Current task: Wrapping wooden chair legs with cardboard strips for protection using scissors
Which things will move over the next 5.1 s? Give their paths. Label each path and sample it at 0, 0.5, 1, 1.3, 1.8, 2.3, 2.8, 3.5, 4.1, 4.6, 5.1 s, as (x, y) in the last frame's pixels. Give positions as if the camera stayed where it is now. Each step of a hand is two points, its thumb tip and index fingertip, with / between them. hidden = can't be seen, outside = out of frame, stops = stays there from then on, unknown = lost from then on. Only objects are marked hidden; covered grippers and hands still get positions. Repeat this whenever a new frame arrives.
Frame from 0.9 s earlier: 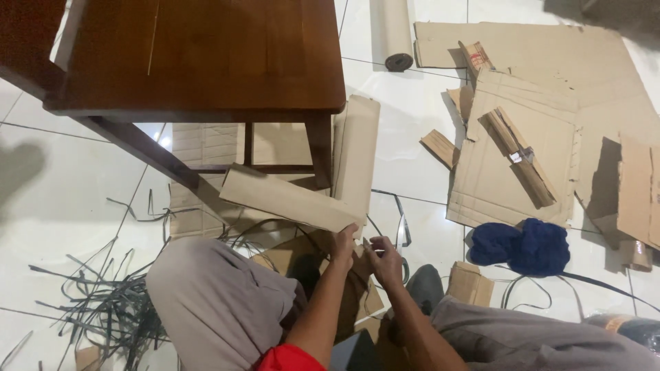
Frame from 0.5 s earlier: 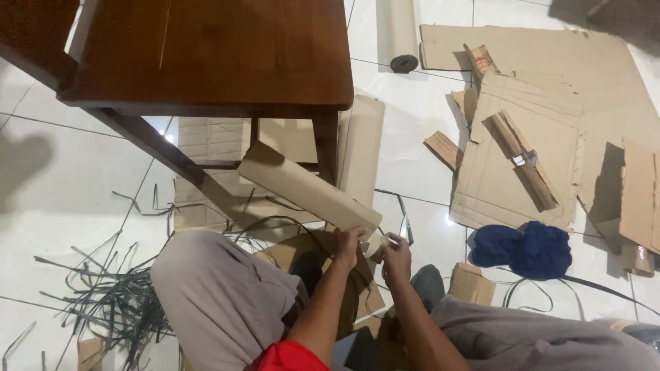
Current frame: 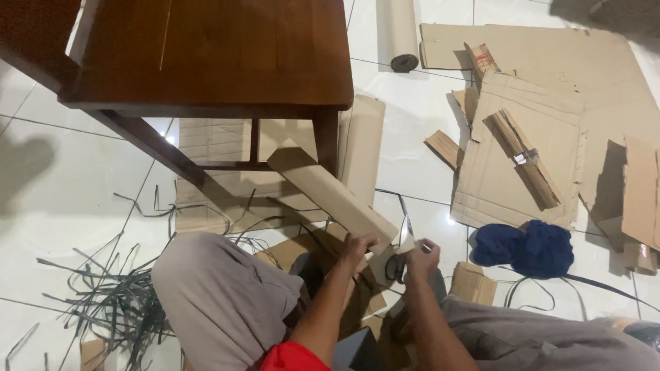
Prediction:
short curved cardboard strip: (332, 198) (393, 210) (405, 222) (395, 221) (430, 218) (394, 201) (403, 236) (387, 217) (387, 211) (389, 207) (400, 209)
short curved cardboard strip: hidden hidden (390, 219) (383, 219) (383, 201) (390, 183) stops
long cardboard strip: (363, 155) (363, 155) (363, 155) (363, 155) (363, 155) (363, 155) (363, 155) (363, 155) (365, 149) (372, 150) (383, 149)
small folded cardboard scrap: (408, 245) (436, 269) stops
left hand: (380, 238)/(376, 237) (384, 272)/(381, 267) (382, 239)/(380, 234) (376, 234)/(373, 230) (367, 216)/(366, 202) (379, 210)/(382, 204) (354, 234)/(351, 228) (348, 218)/(336, 210) (348, 214)/(339, 211) (354, 217)/(352, 217) (365, 223)/(351, 210)
right hand: (414, 244)/(423, 240) (391, 236)/(404, 222) (396, 239)/(410, 230) (368, 254)/(396, 234) (391, 245)/(423, 236) (368, 247)/(395, 220) (388, 247)/(397, 242) (371, 253)/(378, 255) (369, 262)/(384, 245) (371, 241)/(385, 242) (373, 233)/(392, 238)

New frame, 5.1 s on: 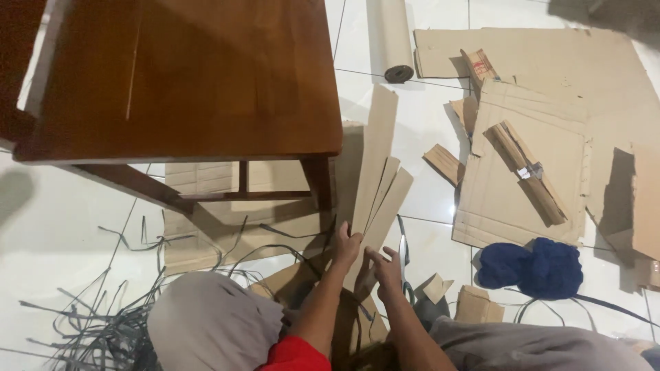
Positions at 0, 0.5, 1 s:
long cardboard strip: (374, 162) (385, 152) (400, 168)
left hand: (360, 234)/(345, 220) (359, 232)/(353, 238) (370, 242)/(363, 233)
right hand: (367, 247)/(388, 249) (374, 251)/(392, 251) (393, 251)/(402, 248)

